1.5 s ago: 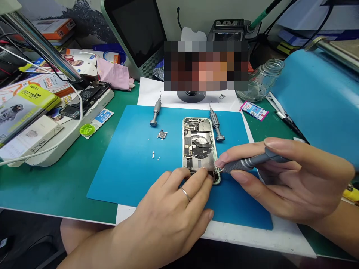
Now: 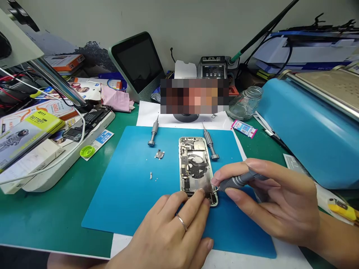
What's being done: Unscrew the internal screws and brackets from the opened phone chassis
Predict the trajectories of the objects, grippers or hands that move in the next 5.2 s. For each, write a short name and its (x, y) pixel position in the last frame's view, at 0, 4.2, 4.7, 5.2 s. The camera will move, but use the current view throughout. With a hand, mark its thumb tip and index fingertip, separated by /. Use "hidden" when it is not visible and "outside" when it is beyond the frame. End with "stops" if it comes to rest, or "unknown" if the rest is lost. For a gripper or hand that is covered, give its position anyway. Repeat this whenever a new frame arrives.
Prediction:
gray precision screwdriver: (240, 180) (243, 175) (244, 176) (249, 171)
right hand: (232, 189)/(245, 161) (231, 183)/(244, 154) (230, 183)/(246, 154) (233, 181)/(252, 148)

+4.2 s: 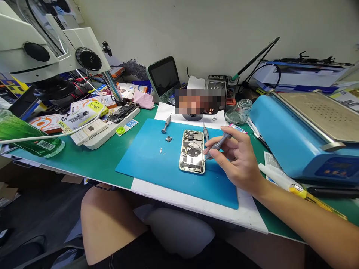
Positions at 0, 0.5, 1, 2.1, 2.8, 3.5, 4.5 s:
right hand: (212, 151)/(218, 131) (211, 151)/(219, 130) (213, 151)/(223, 128) (212, 150)/(222, 128) (214, 151)/(226, 129) (213, 153)/(223, 131) (211, 154)/(222, 131)

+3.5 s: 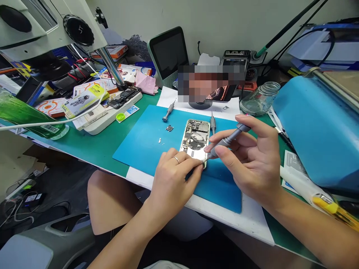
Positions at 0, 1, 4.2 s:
left hand: (200, 163)/(203, 166) (200, 163)/(203, 167) outside
right hand: (216, 147)/(234, 121) (215, 149)/(232, 120) (216, 140)/(230, 116)

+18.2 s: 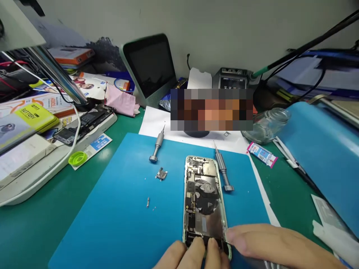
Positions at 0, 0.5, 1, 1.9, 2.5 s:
gray precision screwdriver: hidden hidden (264, 259) (268, 263) (278, 262)

